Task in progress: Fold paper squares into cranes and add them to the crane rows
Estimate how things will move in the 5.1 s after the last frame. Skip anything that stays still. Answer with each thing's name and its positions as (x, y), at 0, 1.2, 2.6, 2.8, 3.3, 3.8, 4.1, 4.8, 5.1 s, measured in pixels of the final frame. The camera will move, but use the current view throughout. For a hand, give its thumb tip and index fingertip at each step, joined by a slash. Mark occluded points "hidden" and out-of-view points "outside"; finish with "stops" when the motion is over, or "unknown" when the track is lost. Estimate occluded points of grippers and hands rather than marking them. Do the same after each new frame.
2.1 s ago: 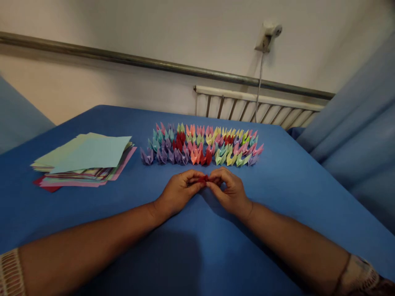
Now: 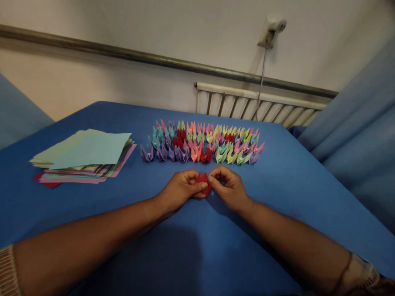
red paper crane: (204, 183) (200, 175) (203, 182) stops
left hand: (212, 185)/(203, 185) (205, 173)/(204, 175) (211, 181)/(208, 185) (210, 181)/(208, 185) (211, 182)/(208, 183) (211, 182)/(208, 182) (211, 181)/(210, 181) (207, 176)/(206, 178) (208, 177)/(207, 177)
right hand: (209, 178)/(210, 181) (197, 184)/(202, 193) (212, 183)/(204, 176) (212, 183)/(207, 180) (211, 182)/(208, 182) (211, 184)/(208, 182) (211, 185)/(208, 185) (207, 187)/(205, 188) (206, 187)/(204, 187)

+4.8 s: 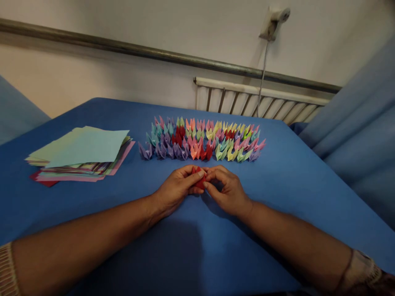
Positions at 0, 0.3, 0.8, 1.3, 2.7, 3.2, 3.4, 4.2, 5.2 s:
red paper crane: (200, 178) (201, 179) (201, 180) (201, 179) (205, 168) (206, 170) (208, 171) (207, 172) (204, 177)
left hand: (207, 173)/(206, 175) (207, 174)/(207, 175) (206, 173)/(204, 174) (205, 170)/(207, 173) (205, 174)/(200, 174) (205, 176)/(202, 174) (206, 177)/(202, 175) (206, 178)/(205, 169) (198, 181)/(199, 183)
right hand: (206, 184)/(205, 186) (206, 184)/(204, 185) (207, 181)/(206, 184) (206, 182)/(207, 183) (211, 175)/(211, 173) (211, 174)/(212, 172) (206, 178)/(208, 176) (211, 176)/(208, 175) (213, 182)/(212, 182)

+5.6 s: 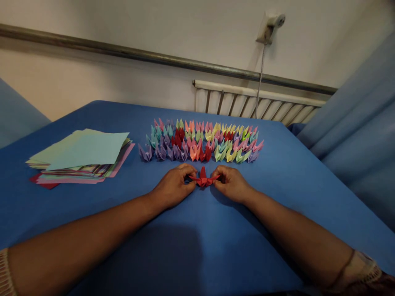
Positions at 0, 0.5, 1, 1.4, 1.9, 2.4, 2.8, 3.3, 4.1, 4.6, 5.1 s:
red paper crane: (204, 180) (203, 181) (206, 180) (207, 184) (199, 181) (202, 184) (201, 190) stops
left hand: (195, 183)/(197, 182) (194, 185)/(193, 187) (196, 182)/(197, 184) (194, 178)/(197, 176) (196, 184)/(201, 185) (195, 174)/(200, 167) (200, 176)/(199, 182) (200, 173)/(199, 180) (199, 172)/(201, 176) (199, 173)/(196, 180) (199, 173)/(197, 180)
right hand: (214, 183)/(214, 182) (217, 183)/(217, 186) (213, 183)/(212, 181) (210, 193)/(211, 184) (206, 185)/(206, 177) (208, 182)/(207, 184) (205, 185)/(204, 187) (205, 181)/(203, 184) (206, 183)/(204, 186) (209, 180)/(206, 177) (207, 181)/(207, 183)

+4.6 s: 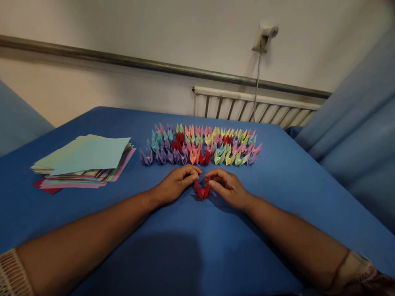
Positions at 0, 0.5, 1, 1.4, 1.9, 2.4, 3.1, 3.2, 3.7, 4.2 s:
red paper crane: (202, 192) (201, 193) (205, 180) (204, 183) (204, 183) (205, 182) (205, 183) (204, 183) (201, 191) (202, 194)
left hand: (199, 176)/(196, 183) (199, 176)/(197, 183) (200, 179)/(199, 177) (200, 178)/(200, 176) (201, 180)/(204, 183) (201, 178)/(204, 183) (200, 180)/(204, 183) (201, 179)/(203, 183) (201, 179)/(206, 177) (202, 183)/(199, 188)
right hand: (209, 183)/(206, 180) (207, 184)/(207, 186) (212, 176)/(212, 179) (211, 180)/(211, 182) (213, 177)/(211, 182) (220, 170)/(215, 175) (213, 177)/(211, 182) (211, 179)/(211, 182) (209, 187)/(206, 189) (208, 188)/(206, 190)

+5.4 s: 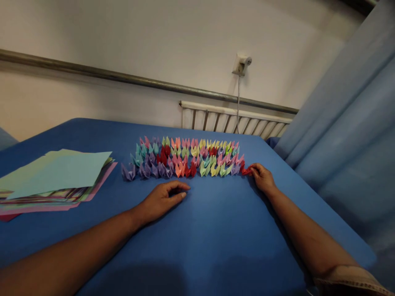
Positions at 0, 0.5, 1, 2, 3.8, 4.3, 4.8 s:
light blue paper square: (64, 173) (64, 173) (64, 173) (64, 173) (79, 158) (81, 144) (174, 191)
left hand: (187, 194)/(190, 191) (187, 195)/(190, 192) (188, 195)/(191, 192) (180, 196)/(188, 194) (84, 168)/(76, 171) (74, 149)/(75, 138) (166, 191)/(169, 187)
right hand: (250, 168)/(248, 169) (248, 170)/(246, 169) (264, 171)/(264, 164) (180, 192)/(172, 190) (174, 207)/(166, 207) (174, 207)/(166, 207) (177, 184)/(170, 189)

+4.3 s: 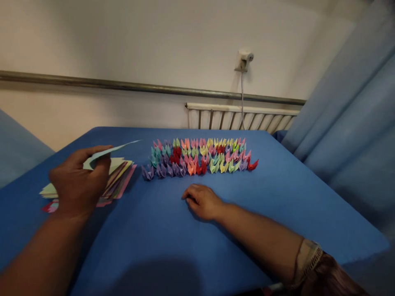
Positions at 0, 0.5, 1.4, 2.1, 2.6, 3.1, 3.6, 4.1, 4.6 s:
light blue paper square: (111, 150) (189, 186) (205, 203) (199, 192) (198, 194) (195, 194) (195, 196) (195, 195) (199, 198)
left hand: (106, 154)/(105, 145) (182, 186)/(184, 183) (187, 207)/(202, 197) (189, 201)/(186, 199) (188, 202)/(189, 191) (188, 202)/(188, 184) (187, 201)/(187, 184) (187, 203)/(188, 188) (191, 202)/(191, 203)
right hand: (190, 200)/(183, 200) (191, 180)/(184, 185) (207, 191)/(204, 188) (211, 203)/(211, 198) (209, 201)/(214, 191) (207, 201)/(211, 204) (209, 200)/(210, 190) (208, 204)/(212, 206) (205, 204)/(205, 201)

